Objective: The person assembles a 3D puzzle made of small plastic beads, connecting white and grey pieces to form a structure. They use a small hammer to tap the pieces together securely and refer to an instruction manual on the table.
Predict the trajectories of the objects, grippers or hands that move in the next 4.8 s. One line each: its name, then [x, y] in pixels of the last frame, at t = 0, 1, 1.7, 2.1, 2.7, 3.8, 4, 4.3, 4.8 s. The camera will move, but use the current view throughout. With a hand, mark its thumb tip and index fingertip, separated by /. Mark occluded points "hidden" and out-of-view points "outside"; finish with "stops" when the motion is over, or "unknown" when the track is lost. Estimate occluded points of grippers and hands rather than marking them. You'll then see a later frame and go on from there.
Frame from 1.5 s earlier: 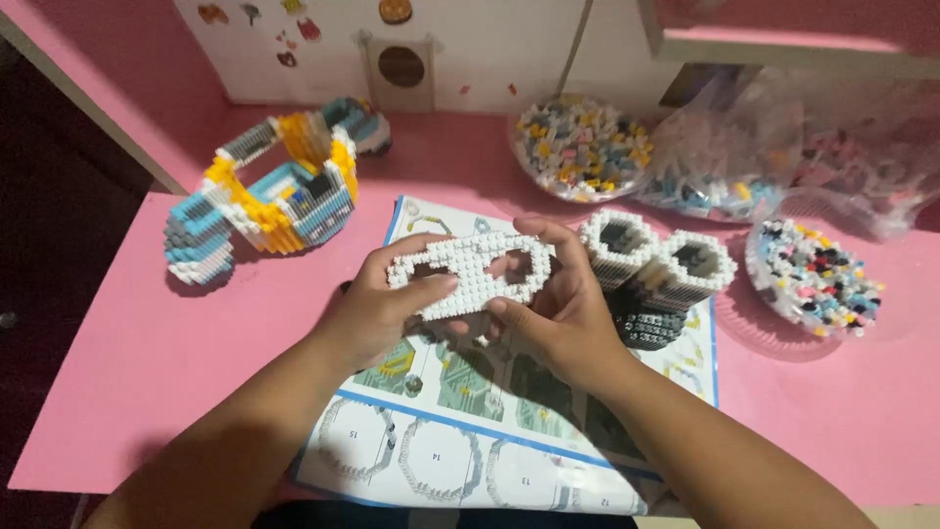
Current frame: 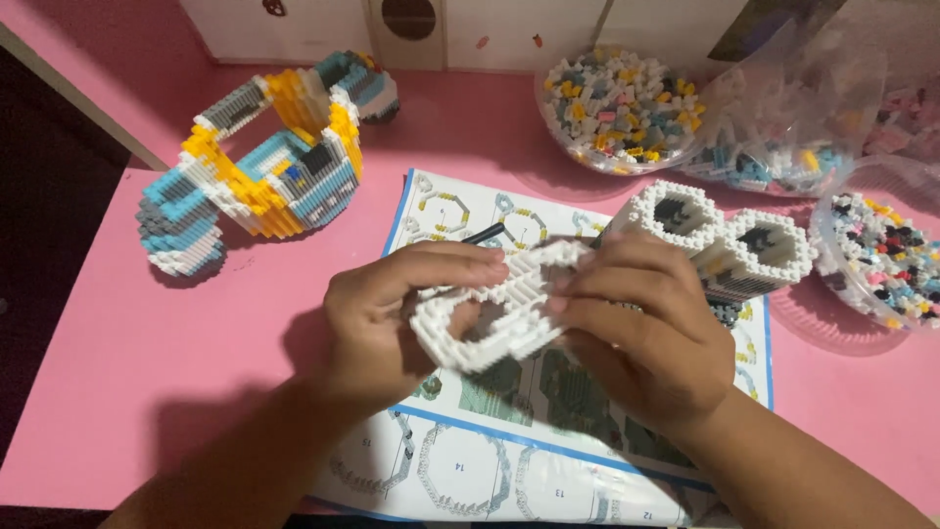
white bead plate with two holes: [502, 304] [523, 268] [534, 334] [522, 299] [534, 279] [541, 329] [545, 326] [536, 316] [544, 324]
left hand: [483, 310]/[486, 274] [506, 309]/[494, 232] [508, 343]/[489, 307] [495, 314]/[475, 288] [500, 307]/[484, 263] [530, 353]/[520, 320] [531, 353]/[526, 313] [525, 352]/[524, 321] [520, 330]/[523, 322]
right hand: [557, 329]/[555, 309] [550, 293]/[560, 285] [655, 272]/[538, 256] [556, 314]/[568, 282] [563, 288]/[584, 262] [552, 359]/[549, 324] [560, 352]/[554, 322] [562, 357]/[555, 324] [541, 367]/[559, 325]

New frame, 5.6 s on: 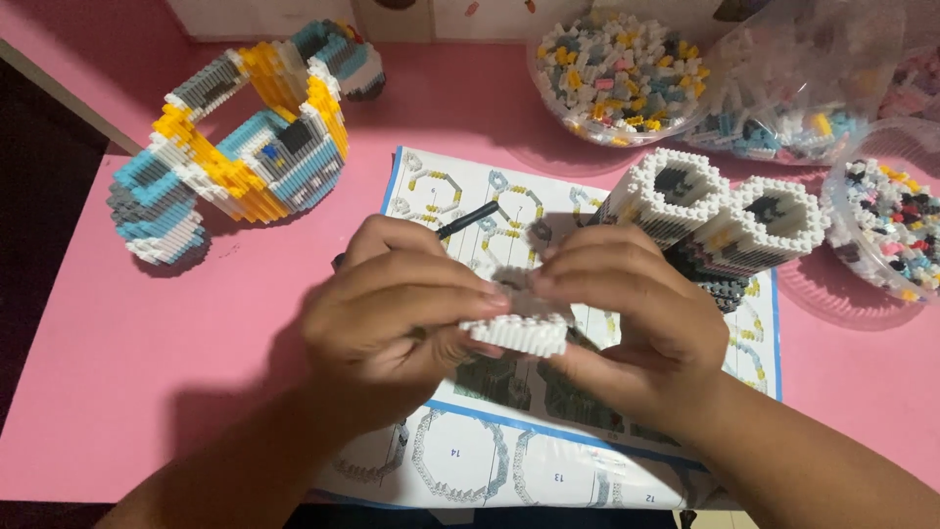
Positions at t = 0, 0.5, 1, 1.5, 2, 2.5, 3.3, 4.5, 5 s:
white bead plate with two holes: [517, 323] [526, 300] [524, 290] [531, 302] [522, 325] [527, 334] [524, 311] [519, 287] [518, 283]
left hand: [497, 354]/[497, 313] [516, 363]/[493, 271] [464, 298]/[476, 284] [503, 322]/[498, 295] [497, 328]/[512, 314] [502, 340]/[513, 323] [520, 338]/[506, 308] [481, 347]/[464, 290] [478, 338]/[460, 286]
right hand: [539, 347]/[548, 287] [563, 317]/[562, 283] [565, 310]/[573, 277] [535, 322]/[547, 282] [518, 347]/[540, 307] [525, 356]/[537, 317] [541, 344]/[556, 296] [603, 305]/[629, 260] [607, 293]/[630, 258]

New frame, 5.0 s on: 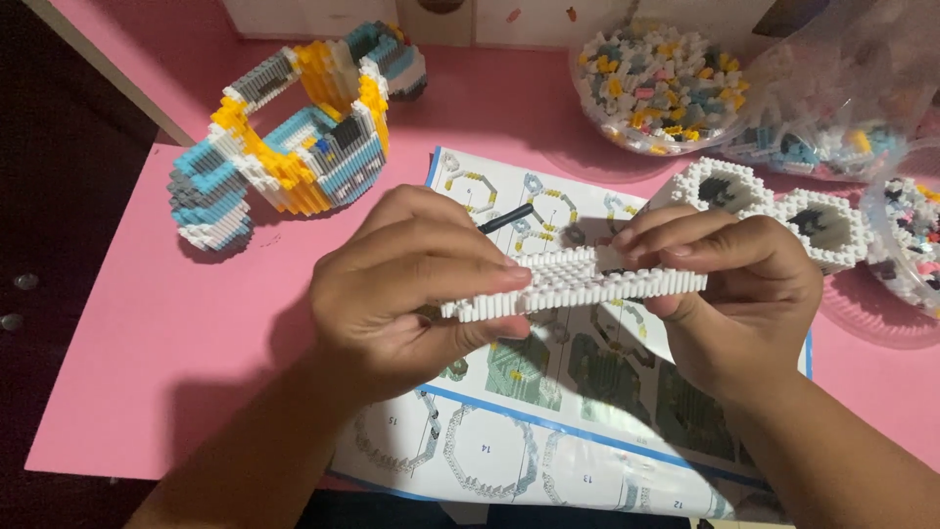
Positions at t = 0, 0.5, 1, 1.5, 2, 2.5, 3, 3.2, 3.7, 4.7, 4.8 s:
white bead plate with two holes: [570, 284] [580, 280] [560, 310] [568, 309] [552, 278] [544, 257] [572, 290] [571, 287] [578, 261] [534, 274] [529, 262]
left hand: [532, 335]/[517, 283] [518, 307]/[506, 262] [557, 341]/[545, 293] [559, 331]/[546, 294] [528, 289]/[535, 233] [508, 267]/[512, 230] [547, 292]/[573, 250] [546, 290]/[569, 249] [501, 275]/[557, 263] [535, 348]/[477, 203] [508, 322]/[479, 194]
right hand: [655, 298]/[680, 265] [611, 304]/[631, 258] [594, 327]/[597, 290] [587, 331]/[597, 291] [614, 269]/[615, 237] [616, 266]/[600, 244] [627, 280]/[635, 237] [621, 290]/[635, 237] [590, 354]/[650, 208] [617, 334]/[619, 226] [603, 326]/[599, 225]

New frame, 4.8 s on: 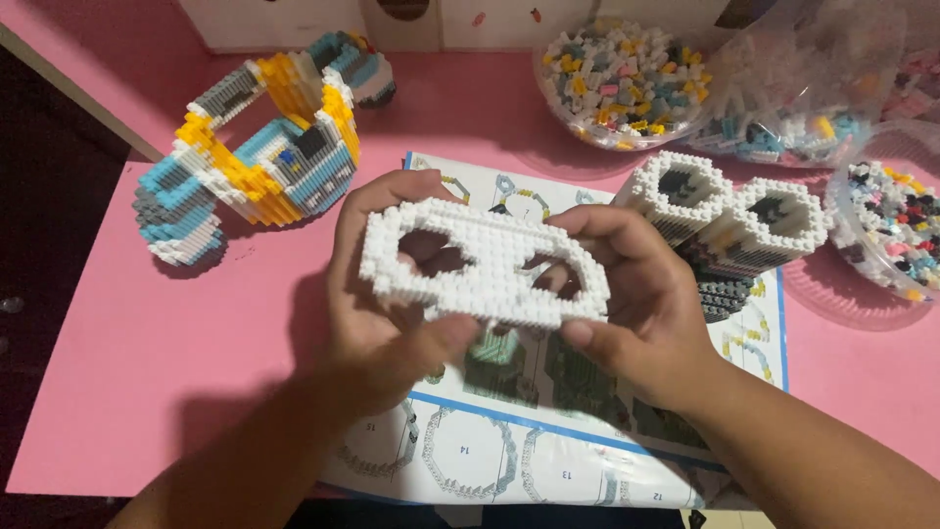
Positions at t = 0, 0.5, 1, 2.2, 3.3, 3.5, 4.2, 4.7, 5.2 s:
white bead plate with two holes: [491, 264] [487, 253] [510, 274] [743, 178] [727, 199] [722, 182] [707, 197] [717, 191] [712, 197]
white and grey bead leg: [665, 195] [665, 195] [665, 195] [718, 255] [685, 269] [695, 267] [657, 269] [635, 259] [626, 253]
white and grey bead leg: [746, 240] [746, 240] [746, 240] [759, 270] [752, 278] [743, 262] [728, 269] [714, 260] [705, 260]
left hand: [468, 325]/[435, 200] [461, 299]/[433, 187] [495, 347]/[462, 206] [658, 289]/[631, 147] [634, 264]/[665, 162] [648, 255]/[658, 152] [624, 268]/[643, 159] [623, 285]/[624, 155] [618, 278]/[629, 191]
right hand: [568, 324]/[561, 225] [566, 317]/[554, 211] [544, 340]/[554, 212] [762, 231]/[799, 152] [748, 273]/[772, 128] [726, 243]/[769, 119] [770, 246]/[774, 175] [790, 231]/[807, 166] [782, 240]/[784, 177]

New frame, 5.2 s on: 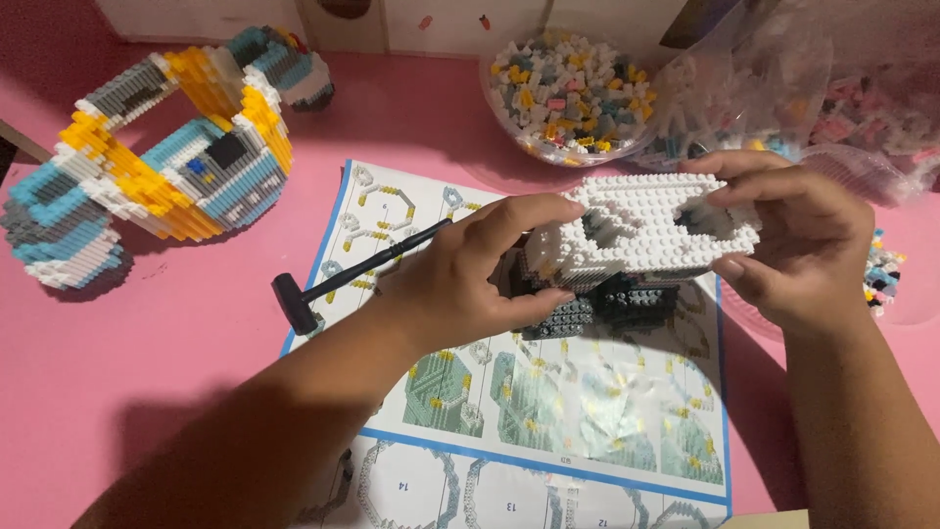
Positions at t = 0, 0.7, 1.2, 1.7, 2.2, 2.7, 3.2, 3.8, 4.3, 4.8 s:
white bead plate with two holes: [654, 220] [631, 216] [626, 217] [623, 217] [625, 219] [622, 220] [638, 224] [711, 226] [669, 225] [629, 224]
white and grey bead leg: [564, 285] [548, 279] [551, 279] [544, 279] [543, 277] [548, 279] [575, 287] hidden hidden [570, 295]
white and grey bead leg: [646, 285] [651, 284] [670, 296] [678, 302] [689, 298] [672, 296] [670, 296] [685, 302] [689, 299] [653, 296]
left hand: [562, 301]/[571, 214] [535, 284]/[538, 206] [529, 277]/[526, 201] [523, 279]/[520, 195] [522, 278]/[519, 196] [513, 224]/[515, 193] [544, 228]/[549, 210] [729, 253]/[740, 159] [706, 255]/[735, 171] [575, 327]/[613, 131]
right hand: [719, 264]/[721, 201] [679, 284]/[715, 147] [671, 286]/[722, 151] [672, 289]/[734, 146] [749, 229]/[714, 198] [718, 228]/[705, 200] [715, 233]/[704, 198] [738, 229]/[725, 189] [727, 226]/[729, 220] [678, 290]/[686, 197]

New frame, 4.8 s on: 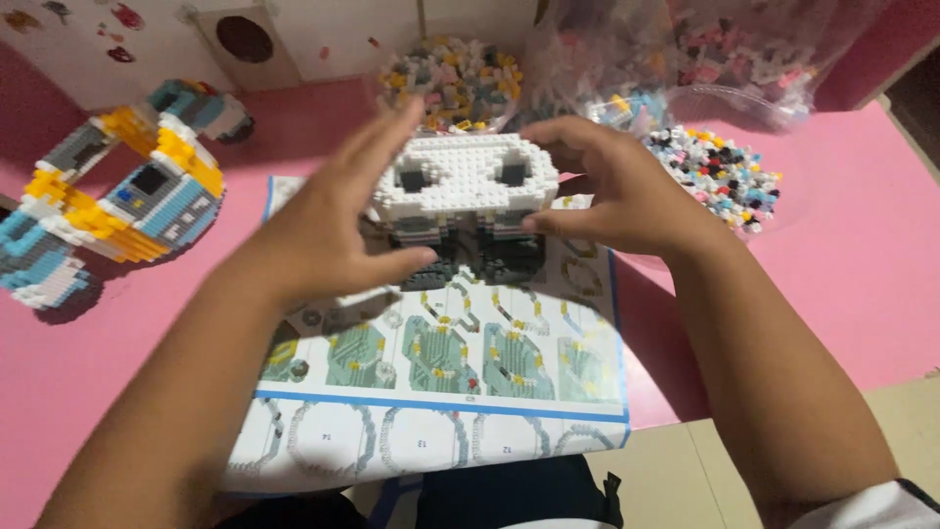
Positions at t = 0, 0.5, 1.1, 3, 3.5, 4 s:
white bead plate with two holes: [464, 173] [440, 161] [427, 155] [410, 217] [409, 227] [420, 211]
white and grey bead leg: [420, 238] [400, 254] [389, 244] [371, 303] [373, 308] [381, 299]
white and grey bead leg: [511, 234] [508, 236] [489, 225] [436, 275] [433, 283] [443, 271]
small black hammer: [241, 278] [241, 278] [241, 278] [616, 28] [527, 190] hidden
left hand: [433, 266]/[419, 98] [400, 223]/[358, 155] [389, 207]/[364, 171] [386, 288]/[355, 199] [392, 293]/[358, 208] [389, 296]/[384, 219]
right hand: [529, 225]/[518, 145] [514, 190]/[499, 128] [505, 185]/[489, 143] [736, 292]/[736, 321] [613, 336]/[620, 338] [694, 307]/[732, 372]

